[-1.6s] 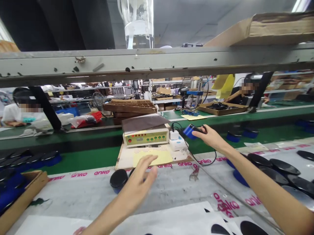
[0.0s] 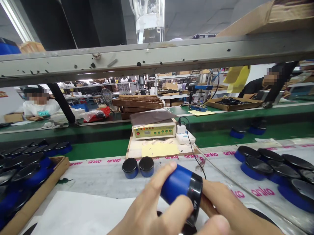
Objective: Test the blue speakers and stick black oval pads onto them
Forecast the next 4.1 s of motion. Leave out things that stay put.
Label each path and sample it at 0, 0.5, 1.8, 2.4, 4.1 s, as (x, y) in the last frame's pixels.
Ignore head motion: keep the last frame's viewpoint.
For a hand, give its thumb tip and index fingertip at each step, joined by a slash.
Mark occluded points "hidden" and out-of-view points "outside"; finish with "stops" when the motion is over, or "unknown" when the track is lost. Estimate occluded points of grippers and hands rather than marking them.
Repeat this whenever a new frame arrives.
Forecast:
blue speaker with black base: (181, 189) (180, 189) (160, 164) stops
blue speaker with black base: hidden hidden (203, 173) (175, 179) (138, 181)
black charging cable plug: (195, 188) (195, 197) (228, 168) (199, 179) hidden
left hand: (183, 207)/(211, 211) (177, 199)/(193, 209) (181, 149)/(206, 164) (169, 168)/(175, 161) (148, 197)/(148, 170)
right hand: (195, 189)/(194, 201) (197, 198)/(189, 208) (216, 182)/(208, 158) (200, 184)/(213, 201) unknown

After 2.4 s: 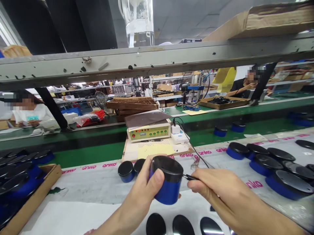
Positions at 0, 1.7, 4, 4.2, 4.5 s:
blue speaker with black base: (166, 180) (132, 184) (126, 187) stops
blue speaker with black base: (237, 151) (237, 151) (169, 195) (165, 192) (168, 210)
left hand: (161, 169)/(168, 161) (144, 200)/(143, 173) unknown

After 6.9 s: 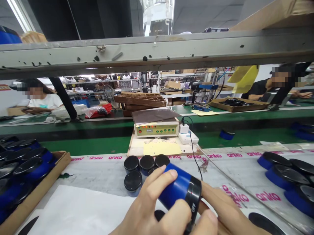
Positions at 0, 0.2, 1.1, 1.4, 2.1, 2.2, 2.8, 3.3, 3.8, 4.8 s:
blue speaker with black base: (132, 164) (132, 164) (132, 164) (131, 163) (139, 161) (141, 161) (101, 167) stops
blue speaker with black base: (133, 183) (133, 183) (133, 183) (133, 183) (133, 183) (133, 183) (133, 183) (149, 181) stops
blue speaker with black base: (180, 190) (177, 189) (182, 179) (177, 183) (177, 183) (177, 183) (177, 183) (181, 180) (183, 182) (183, 182)
blue speaker with black base: (227, 134) (227, 134) (227, 134) (227, 134) (227, 134) (227, 134) (227, 134) (227, 134) (213, 130) hidden
black charging cable plug: hidden hidden (216, 167) (197, 163) (152, 155) (154, 155) (212, 130) (215, 127) (217, 126) (191, 174)
left hand: (187, 206)/(201, 213) (182, 202)/(192, 211) (186, 190)/(184, 166) (123, 173)/(136, 154) (150, 171)/(152, 155) (152, 172)/(155, 157) (108, 168)/(104, 156) (153, 185)/(150, 160) (150, 158)/(148, 150) (178, 178)/(164, 147)
right hand: (194, 198)/(186, 204) (196, 201)/(182, 203) (208, 169)/(217, 175) (178, 165)/(176, 164) (143, 164)/(140, 151) (144, 162)/(142, 155) (198, 131)/(205, 134) (184, 172)/(191, 168) (207, 130)/(214, 129) (196, 176)/(198, 188)

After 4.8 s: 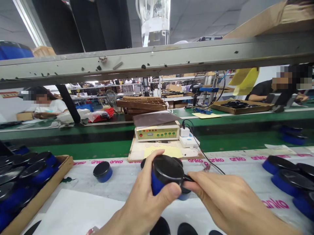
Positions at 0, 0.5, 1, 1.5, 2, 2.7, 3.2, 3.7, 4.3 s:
blue speaker with black base: (167, 176) (182, 192) (182, 197) (191, 152) (190, 161) hidden hidden hidden hidden
blue speaker with black base: (279, 164) (279, 164) (279, 164) (279, 164) (275, 156) (190, 171) (186, 167) (198, 175) (205, 179)
black charging cable plug: (188, 178) (237, 166) (279, 156) outside (285, 158) (217, 182) (212, 179) hidden hidden
left hand: (175, 182)/(162, 151) (192, 218)/(194, 205) outside/(194, 178) (193, 160)/(187, 141) (193, 169)/(192, 156) (181, 144)/(196, 155) (200, 173)/(179, 150) (212, 193)/(216, 166) (213, 200)/(215, 169)
right hand: (192, 180)/(195, 193) (197, 192)/(195, 205) (196, 205)/(200, 221) (294, 143)/(300, 152) (263, 157)/(275, 158) (229, 191)/(232, 206) (222, 189)/(234, 215) (211, 181)/(206, 188) (216, 192)/(213, 197)

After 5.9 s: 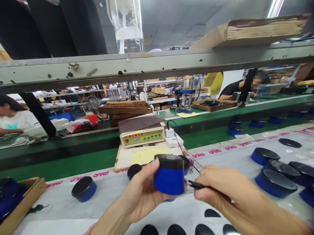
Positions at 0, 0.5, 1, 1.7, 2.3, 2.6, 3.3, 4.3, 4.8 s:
blue speaker with black base: (130, 192) (130, 192) (130, 192) (130, 192) (130, 192) (130, 192) (130, 192) (127, 193) (112, 202)
blue speaker with black base: (169, 174) (171, 181) (166, 171) (184, 191) (182, 191) (181, 169) (198, 181) stops
black charging cable plug: (195, 185) (182, 187) (187, 174) (194, 187) (201, 198) hidden hidden hidden (141, 179)
left hand: (160, 159)/(176, 161) (155, 160)/(172, 156) (182, 195)/(160, 150) (200, 212)/(189, 200) (193, 211)/(182, 163) (187, 179)/(179, 153) (138, 176)/(136, 162) (136, 208)/(130, 182) (116, 212)/(114, 186)
right hand: (195, 192)/(196, 197) (185, 194)/(191, 203) (191, 179)/(199, 195) (195, 190)/(190, 194) (198, 197)/(192, 200) unknown

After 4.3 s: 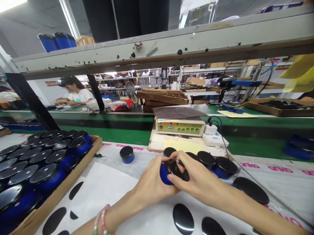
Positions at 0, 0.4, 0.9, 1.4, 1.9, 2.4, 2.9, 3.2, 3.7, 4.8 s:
blue speaker with black base: (170, 153) (170, 153) (170, 153) (170, 153) (174, 164) hidden hidden hidden hidden (179, 159)
blue speaker with black base: (172, 172) (155, 173) (128, 167) (131, 166) stops
blue speaker with black base: (300, 149) (300, 149) (300, 149) (300, 149) (292, 146) (246, 150) (197, 164) (197, 169) (205, 170) (164, 174)
black charging cable plug: hidden (188, 165) (266, 152) outside outside (280, 132) (221, 165) (225, 179) hidden (270, 174)
left hand: (178, 187)/(172, 163) (157, 182)/(156, 162) (131, 174)/(134, 159) (151, 163)/(155, 146) (177, 172)/(182, 153) (198, 142)/(210, 140) (205, 157)/(205, 147) (198, 156)/(197, 148) (225, 191)/(228, 167) (164, 179)/(169, 155)
right hand: (173, 174)/(171, 165) (180, 165)/(180, 156) (241, 154)/(243, 151) outside (280, 142)/(285, 143) (259, 153)/(256, 140) (232, 179)/(236, 194) (236, 200)/(242, 208) (226, 179)/(219, 184) (257, 179)/(267, 183)

